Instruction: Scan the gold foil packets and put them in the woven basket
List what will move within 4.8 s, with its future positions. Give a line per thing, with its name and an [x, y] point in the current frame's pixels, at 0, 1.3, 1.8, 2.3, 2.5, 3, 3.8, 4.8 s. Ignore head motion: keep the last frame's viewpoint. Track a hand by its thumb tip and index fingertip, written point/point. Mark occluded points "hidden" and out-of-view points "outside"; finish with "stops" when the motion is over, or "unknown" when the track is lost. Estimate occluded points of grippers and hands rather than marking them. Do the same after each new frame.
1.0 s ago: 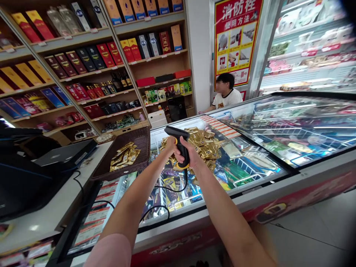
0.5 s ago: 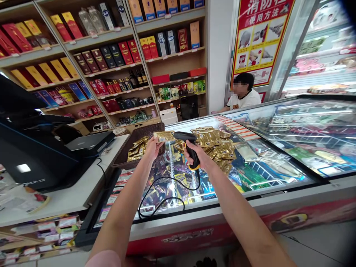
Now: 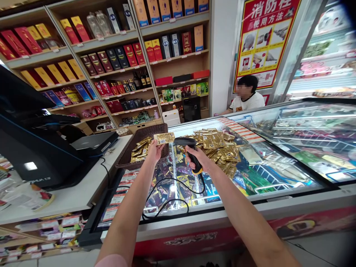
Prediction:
black and yellow barcode scanner: [191, 151] [193, 148] [203, 140] [200, 143] [197, 145] [191, 150] stops
gold foil packet: hidden hidden hidden hidden [173, 136] [165, 143] [164, 145] hidden
right hand: [186, 147]/[186, 154] [190, 144]/[189, 151] [206, 133]/[195, 140] [202, 136]/[194, 144] [197, 139]/[192, 148] [186, 147]/[189, 154] [183, 150]/[186, 156] [185, 147]/[187, 154]

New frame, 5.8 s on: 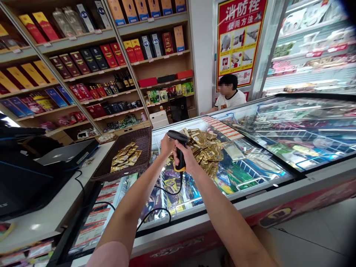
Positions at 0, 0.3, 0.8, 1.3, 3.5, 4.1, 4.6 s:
black and yellow barcode scanner: [180, 147] [174, 152] [168, 156] [167, 159] [186, 141] [171, 157] [167, 161]
gold foil packet: hidden [154, 140] [148, 152] [147, 152] hidden hidden hidden
left hand: [173, 139]/[171, 138] [150, 143]/[147, 144] [141, 152]/[139, 152] [142, 153]/[140, 152] unknown
right hand: [176, 141]/[175, 148] [168, 148]/[172, 156] [161, 157]/[167, 162] [159, 159]/[167, 169] [183, 137]/[183, 144] [166, 151]/[168, 160] [161, 157]/[163, 163]

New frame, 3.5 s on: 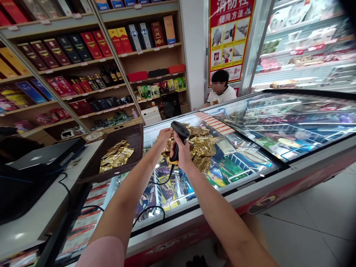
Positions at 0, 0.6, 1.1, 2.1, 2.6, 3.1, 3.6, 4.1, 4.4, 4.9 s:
black and yellow barcode scanner: [178, 138] [163, 154] [159, 159] [159, 158] [165, 150] [176, 141] [170, 147] [155, 158] stops
gold foil packet: hidden [136, 141] [133, 145] [127, 148] hidden hidden hidden hidden hidden hidden
gold foil packet: hidden hidden hidden hidden hidden [163, 143] [146, 142] [131, 150] stops
right hand: [175, 133]/[175, 140] [158, 149]/[160, 157] [152, 155]/[155, 161] [153, 154]/[156, 161] [161, 143]/[162, 151] [174, 134]/[174, 142] [165, 141]/[167, 149] [148, 161]/[156, 166] [148, 161]/[155, 166] [149, 158]/[157, 165]

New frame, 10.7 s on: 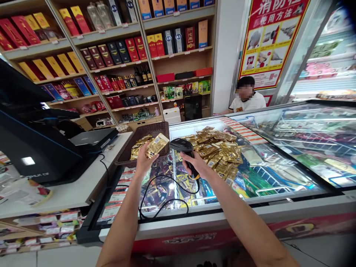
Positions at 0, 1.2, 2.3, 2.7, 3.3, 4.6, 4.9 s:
black and yellow barcode scanner: [186, 153] [194, 149] [201, 144] [194, 148] [186, 152] [188, 153] [193, 150]
gold foil packet: [157, 145] [142, 145] hidden hidden hidden hidden hidden
gold foil packet: hidden hidden [185, 139] [172, 136] [165, 145] [164, 144] [156, 143]
left hand: [157, 155]/[150, 143] [143, 150]/[134, 141] [185, 141]/[184, 138] [171, 142]/[169, 140] [165, 149]/[163, 145] [162, 148]/[160, 145] [155, 137]/[151, 135]
right hand: [180, 155]/[185, 163] [189, 145]/[190, 153] [198, 138]/[197, 145] [189, 144]/[192, 153] [180, 154]/[186, 163] [182, 153]/[186, 160] [187, 147]/[187, 153]

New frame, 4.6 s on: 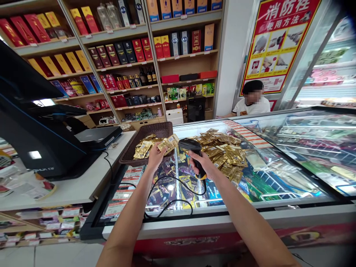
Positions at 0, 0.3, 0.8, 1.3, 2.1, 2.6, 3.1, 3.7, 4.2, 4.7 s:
black and yellow barcode scanner: [194, 154] [198, 151] [204, 146] [206, 146] [198, 152] [193, 153] [193, 153] [197, 151] [202, 149] [202, 149]
gold foil packet: [168, 144] [160, 143] hidden hidden hidden hidden hidden hidden hidden hidden
gold foil packet: hidden hidden hidden [188, 144] [165, 142] [167, 143] hidden hidden hidden hidden
left hand: [167, 147]/[164, 145] [159, 136]/[156, 135] [185, 139]/[185, 138] [193, 142]/[190, 140] [163, 145]/[159, 141] [165, 149]/[161, 144] unknown
right hand: [188, 153]/[191, 161] [193, 148]/[193, 154] [202, 140]/[198, 147] [203, 139]/[201, 148] [192, 150]/[193, 158] [188, 155]/[193, 165] [187, 154]/[193, 166] [191, 149]/[193, 159] [198, 144]/[196, 151] [198, 144]/[197, 152]

